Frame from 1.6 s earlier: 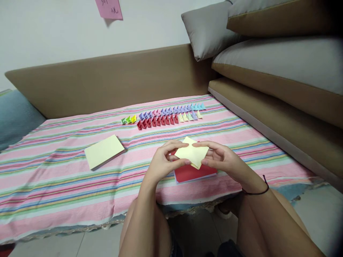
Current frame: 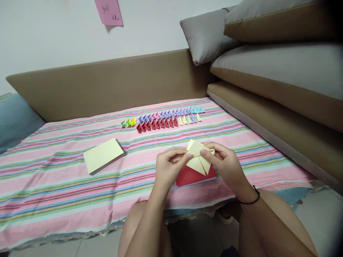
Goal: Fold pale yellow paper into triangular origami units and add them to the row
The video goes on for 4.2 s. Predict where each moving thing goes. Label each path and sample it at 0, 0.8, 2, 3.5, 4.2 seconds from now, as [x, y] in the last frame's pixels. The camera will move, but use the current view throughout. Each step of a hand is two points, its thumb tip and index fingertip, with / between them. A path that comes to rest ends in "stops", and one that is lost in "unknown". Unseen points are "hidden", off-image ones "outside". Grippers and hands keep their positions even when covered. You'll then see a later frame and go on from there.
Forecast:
pale yellow folded origami paper: [198, 156] [198, 162] [195, 162] [192, 161] [196, 164]
left hand: [193, 156]/[191, 154] [193, 154]/[191, 152] [188, 152]/[188, 152] [184, 150]/[184, 151] [189, 154]/[186, 158]
right hand: [201, 150]/[201, 152] [198, 155]/[205, 158] [193, 158]/[193, 151] [205, 146]/[200, 150] [202, 149]/[199, 152]

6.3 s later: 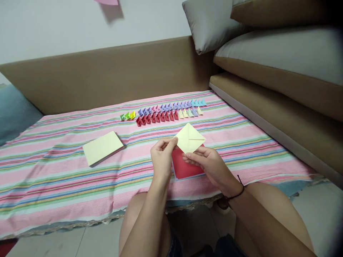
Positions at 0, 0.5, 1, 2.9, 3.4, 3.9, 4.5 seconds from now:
pale yellow folded origami paper: [189, 138] [187, 141] [195, 146] [166, 140] [158, 141] [162, 139] [174, 142]
left hand: [177, 139]/[176, 142] [176, 138]/[175, 139] [189, 146]/[186, 138] [162, 139]/[156, 132] [149, 137]/[153, 132] [151, 138]/[155, 131] [169, 144]/[167, 140]
right hand: [187, 155]/[185, 150] [189, 157]/[185, 143] [200, 144]/[199, 139] unknown

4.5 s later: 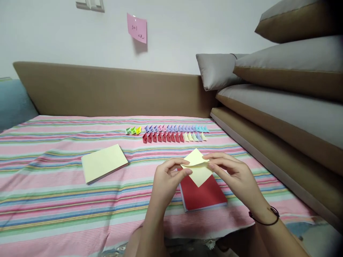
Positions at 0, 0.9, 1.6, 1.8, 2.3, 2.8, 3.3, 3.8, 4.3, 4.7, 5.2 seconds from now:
pale yellow folded origami paper: [197, 167] [207, 170] [198, 167] [200, 172] [203, 171] [203, 171] [206, 174] [209, 172] [207, 175] [207, 177] [207, 178]
left hand: [192, 169]/[189, 164] [194, 162]/[194, 164] [196, 166]/[187, 154] [198, 168]/[194, 161] [199, 169]/[196, 157] [205, 180]/[201, 159] [211, 187]/[206, 165] [201, 170]/[200, 171] [203, 169]/[198, 159] [204, 169]/[200, 161] [204, 168]/[200, 165]
right hand: [210, 164]/[205, 166] [219, 165]/[215, 167] [211, 189]/[203, 166] [212, 190]/[203, 168] [218, 187]/[208, 164] [219, 185]/[209, 165] [214, 176]/[210, 178] [217, 172]/[217, 171] [212, 173]/[212, 173] [211, 170]/[212, 172] [212, 171]/[213, 174]

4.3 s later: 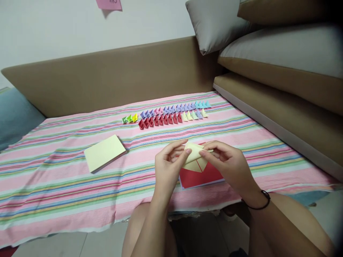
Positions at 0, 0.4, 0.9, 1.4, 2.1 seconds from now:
left hand: [191, 150]/[187, 140] [192, 150]/[188, 142] [192, 149]/[189, 146] stops
right hand: [202, 153]/[202, 153] [201, 151]/[202, 152] [202, 151]/[204, 154] [200, 151]/[204, 150] [194, 157]/[196, 146]

